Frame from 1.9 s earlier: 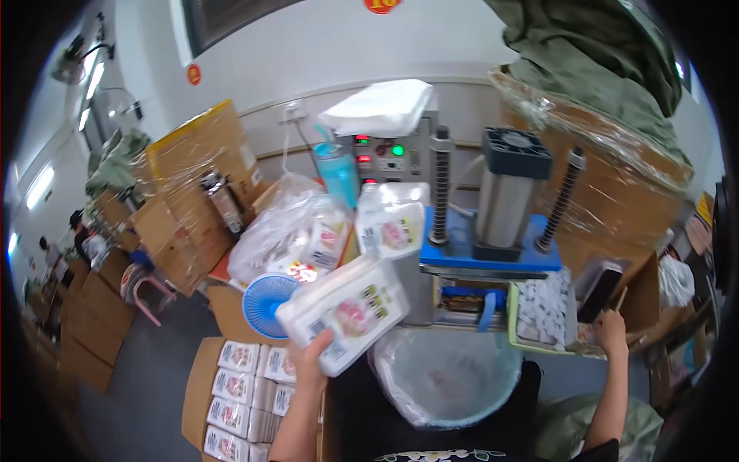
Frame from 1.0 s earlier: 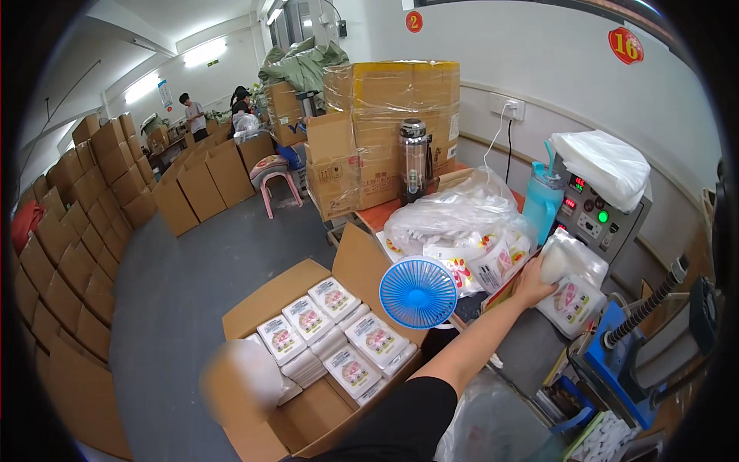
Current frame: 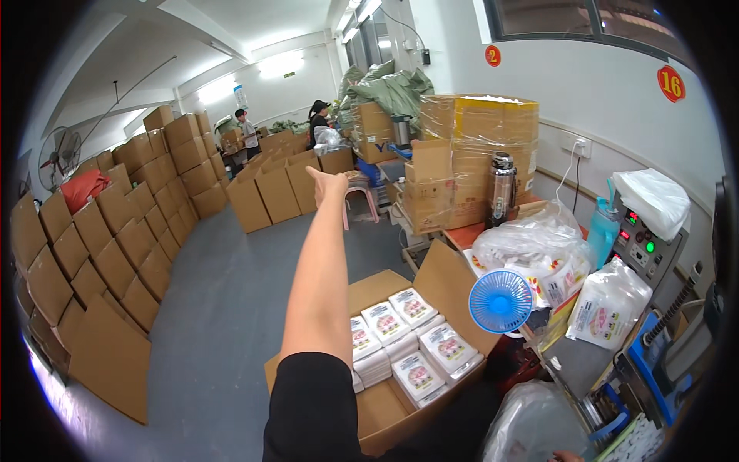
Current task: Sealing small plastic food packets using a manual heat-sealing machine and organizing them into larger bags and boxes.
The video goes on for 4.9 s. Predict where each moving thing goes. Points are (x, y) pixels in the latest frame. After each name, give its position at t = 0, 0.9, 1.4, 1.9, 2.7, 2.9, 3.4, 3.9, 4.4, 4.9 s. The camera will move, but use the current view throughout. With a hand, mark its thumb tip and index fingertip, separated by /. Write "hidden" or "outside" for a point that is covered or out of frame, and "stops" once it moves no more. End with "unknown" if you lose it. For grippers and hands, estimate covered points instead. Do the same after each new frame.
left hand: (333, 180)/(302, 168) (358, 255)/(356, 253) (401, 417)/(406, 413) (375, 295)/(353, 279) (307, 194)/(283, 170) (305, 195)/(281, 171) (309, 202)/(287, 183) (367, 393)/(367, 397) (410, 399)/(407, 393) (581, 343)/(592, 321)
right hand: (555, 459)/(558, 453) outside/(509, 455) outside/(508, 460) outside outside outside outside outside outside outside

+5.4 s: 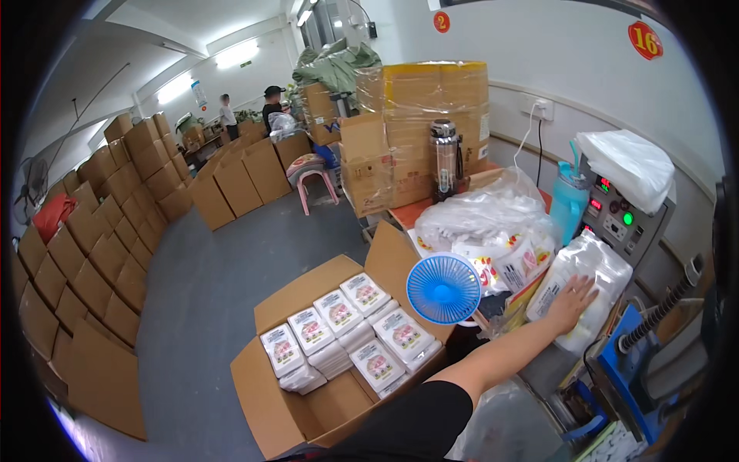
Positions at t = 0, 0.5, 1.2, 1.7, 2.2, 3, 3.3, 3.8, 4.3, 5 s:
printed white pouch: hidden (565, 303) (547, 327) (538, 354) (521, 358) (486, 449) (493, 447) (540, 437) (497, 449) (497, 449)
printed white pouch: hidden hidden hidden hidden hidden hidden hidden hidden (550, 325) (515, 435)
small white plastic spout: hidden hidden hidden hidden hidden (545, 441) (539, 446) (586, 403) hidden hidden
left hand: (581, 308)/(596, 288) (578, 320)/(594, 301) (548, 377)/(556, 348) (520, 387)/(541, 363) (526, 381)/(532, 374) (504, 446)/(504, 444) (508, 443)/(506, 442) (565, 421)/(562, 424) (547, 380)/(555, 343) (513, 437)/(515, 433)
right hand: outside outside/(484, 454) (600, 452)/(613, 445) (593, 455)/(600, 450) (606, 459)/(614, 452) (545, 446)/(550, 440) (543, 447)/(549, 441) (593, 455)/(598, 451) outside/(591, 460) (562, 442)/(570, 433)

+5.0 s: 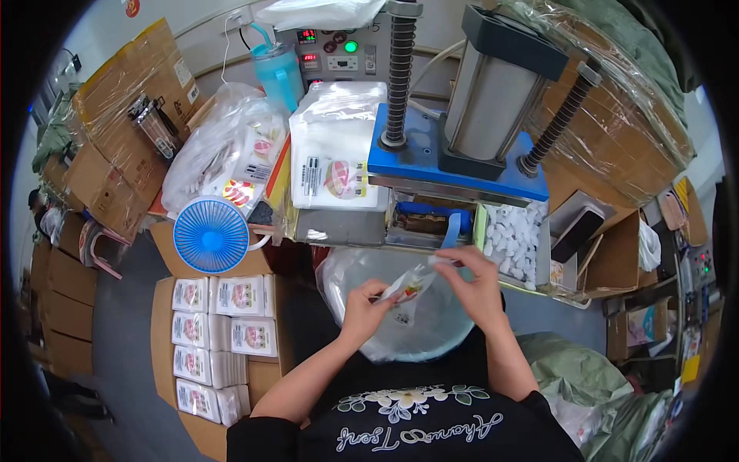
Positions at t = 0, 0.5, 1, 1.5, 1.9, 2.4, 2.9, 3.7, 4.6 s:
printed white pouch: (408, 288) (419, 277) (419, 264) (400, 317) (400, 317) (400, 317) (400, 317) (400, 317) hidden
printed white pouch: hidden hidden hidden (327, 222) (387, 271) (406, 302) (435, 268) (407, 299) (407, 299)
small white plastic spout: (434, 261) (431, 226) (432, 229) (434, 231) hidden hidden hidden hidden hidden
small white plastic spout: hidden hidden hidden hidden hidden (439, 272) (430, 213) hidden hidden
left hand: (397, 296)/(395, 292) (419, 270)/(419, 275) (404, 242)/(401, 247) (343, 255)/(343, 228) (381, 276)/(380, 273) (404, 298)/(403, 299) (425, 248)/(425, 253) unknown
right hand: (443, 267)/(442, 254) (465, 261)/(471, 239) (477, 275)/(476, 264) (501, 258)/(499, 248) (492, 262)/(500, 251) (442, 278)/(448, 265) (494, 254)/(494, 244) (504, 247)/(501, 238) (495, 258)/(491, 246)

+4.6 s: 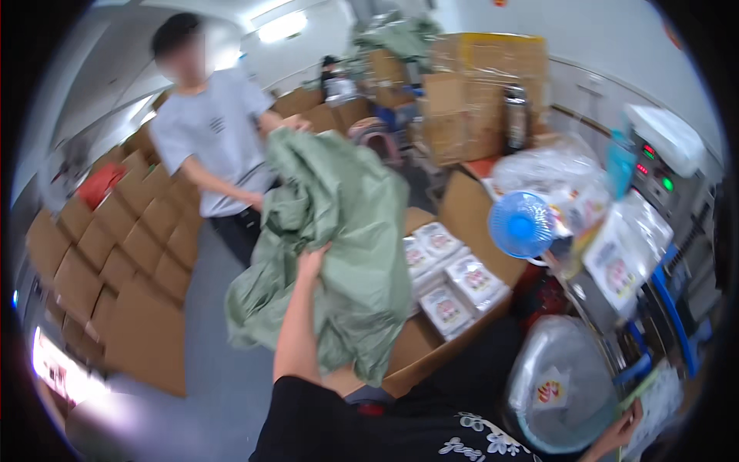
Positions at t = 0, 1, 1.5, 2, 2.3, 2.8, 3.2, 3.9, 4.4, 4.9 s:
empty green woven sack: (329, 248) (546, 331) stops
left hand: (322, 247)/(308, 241) (476, 308)/(480, 297) outside/(568, 456) outside outside outside outside unknown

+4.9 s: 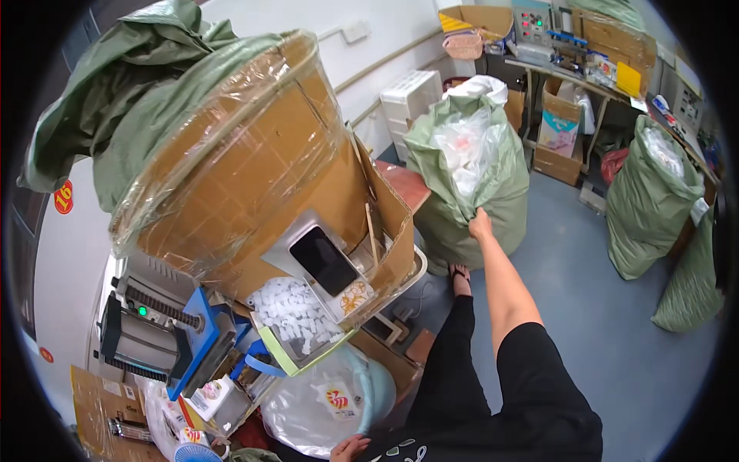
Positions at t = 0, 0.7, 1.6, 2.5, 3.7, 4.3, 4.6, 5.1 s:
printed white pouch: hidden hidden hidden hidden (224, 423) (274, 418) (291, 416) (287, 423)
small white plastic spout: hidden hidden hidden hidden hidden (292, 330) (265, 394) (281, 398)
green sack filled with bagged pouches: (468, 179) (454, 184) (397, 287) stops
left hand: (359, 439)/(365, 434) (360, 440)/(366, 435) (302, 447)/(295, 444) outside/(318, 456) (245, 427)/(241, 421) (276, 415)/(280, 414) (291, 413)/(296, 412) (294, 414)/(299, 410)
right hand: (475, 221)/(476, 210) (464, 221)/(489, 201) (352, 403)/(340, 399) (351, 407)/(356, 404) (291, 354)/(287, 351) (288, 338)/(283, 333) (268, 391)/(263, 385) (283, 397)/(280, 391)

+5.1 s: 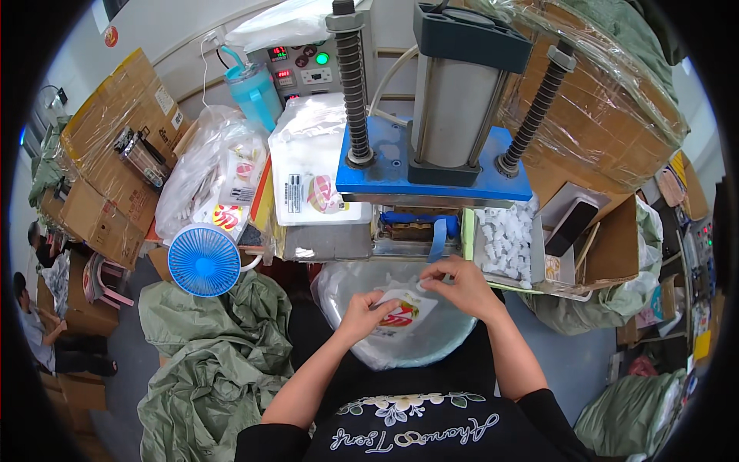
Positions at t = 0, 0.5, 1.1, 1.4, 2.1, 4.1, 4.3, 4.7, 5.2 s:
printed white pouch: (401, 312) (427, 277) (419, 265) (419, 265) (419, 265) hidden hidden hidden hidden
printed white pouch: hidden hidden (319, 214) (323, 241) (410, 290) hidden (394, 315) (394, 315) hidden
printed white pouch: hidden hidden hidden hidden hidden hidden hidden (335, 242) (399, 310)
small white plastic spout: (421, 284) (424, 222) hidden hidden hidden hidden hidden hidden hidden
left hand: (397, 303)/(398, 300) (417, 246)/(420, 254) (355, 252)/(337, 216) (331, 269)/(330, 258) (403, 286)/(400, 296) (411, 248)/(414, 257) (369, 243)/(356, 225) (334, 264)/(332, 257) (393, 313)/(391, 311)
right hand: (428, 287)/(426, 277) (492, 246)/(491, 241) (488, 238)/(490, 228) (505, 234)/(501, 226) (455, 254)/(456, 233) (501, 234)/(502, 223) (480, 252)/(485, 235) (506, 239)/(509, 235) (417, 291)/(417, 281)

